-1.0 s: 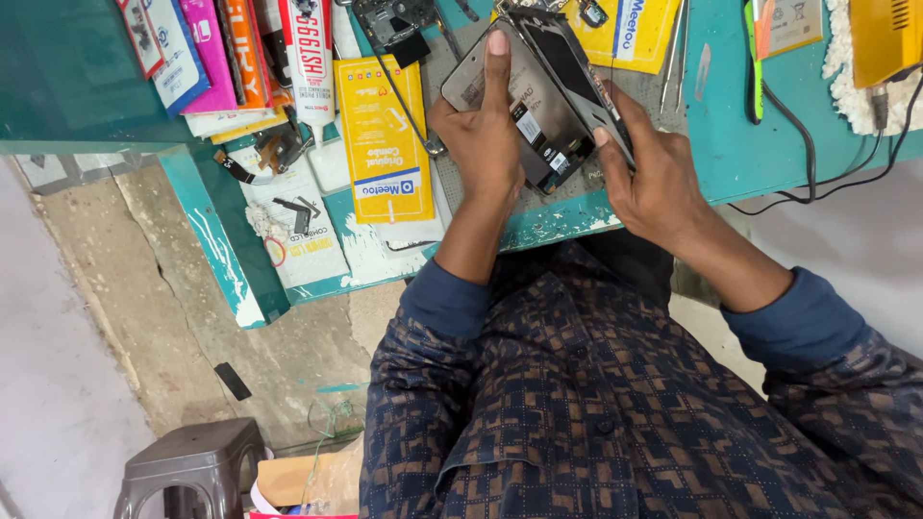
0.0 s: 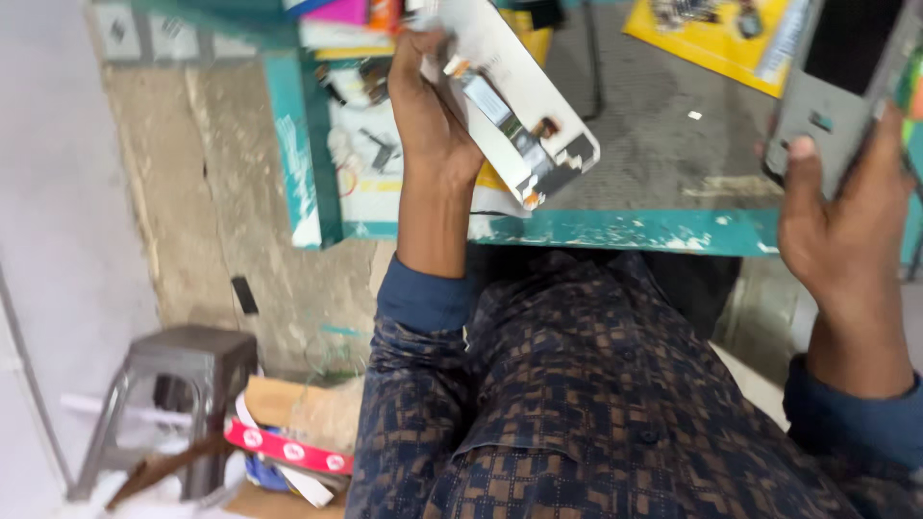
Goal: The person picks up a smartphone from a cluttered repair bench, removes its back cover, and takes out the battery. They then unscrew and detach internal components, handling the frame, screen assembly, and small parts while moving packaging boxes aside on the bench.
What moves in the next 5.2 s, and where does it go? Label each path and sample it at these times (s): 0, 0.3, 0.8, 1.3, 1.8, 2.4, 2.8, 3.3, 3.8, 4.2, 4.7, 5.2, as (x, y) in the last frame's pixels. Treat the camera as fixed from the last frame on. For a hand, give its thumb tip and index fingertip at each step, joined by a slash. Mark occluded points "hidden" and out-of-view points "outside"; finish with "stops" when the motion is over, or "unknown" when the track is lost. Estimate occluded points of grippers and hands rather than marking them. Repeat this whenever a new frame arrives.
phone screen assembly with silver-white back and flex cable: (505, 98) (312, 124) (333, 72) (361, 154) stops
grey metal phone midframe with black edges: (836, 72) (800, 58) (791, 71) (711, 87) (710, 91) (655, 114) (628, 100) (628, 96) (631, 95) (635, 94) stops
left hand: (431, 34)/(436, 30) (279, 80)/(266, 62) (312, 20)/outside (350, 126)/(316, 80) (438, 131)/(396, 96) (645, 143)/(642, 111) (602, 126)/(600, 94) (599, 128)/(601, 93) (601, 130)/(599, 91) (602, 132)/(601, 90) (603, 137)/(608, 99) (614, 145)/(616, 105)
right hand: (797, 143)/(841, 98) (779, 129)/(805, 88) (765, 145)/(795, 91) (719, 166)/(744, 95) (722, 174)/(745, 93) (693, 195)/(704, 103) (708, 204)/(840, 76) (716, 184)/(777, 117) (709, 181)/(744, 140) (709, 177)/(781, 106) (705, 179)/(764, 116) (699, 178)/(771, 116)

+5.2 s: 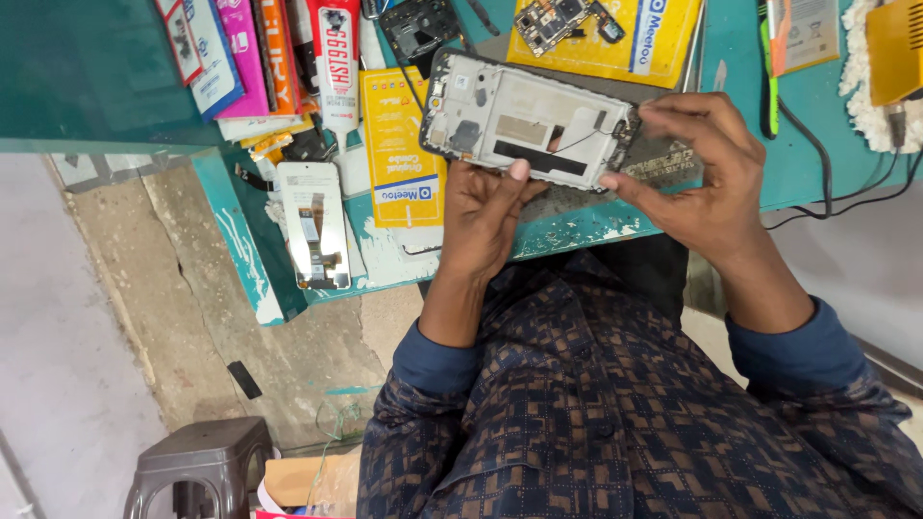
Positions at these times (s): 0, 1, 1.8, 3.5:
grey metal phone midframe with black edges: (528, 123) (534, 130) (547, 133) (609, 53)
left hand: (522, 166)/(514, 130) (553, 190)/(533, 146) (556, 182)/(526, 130) (623, 60)/(593, 34)
right hand: (600, 178)/(639, 112) (570, 168)/(586, 150) (594, 159)/(604, 143) (676, 127)/(721, 77)

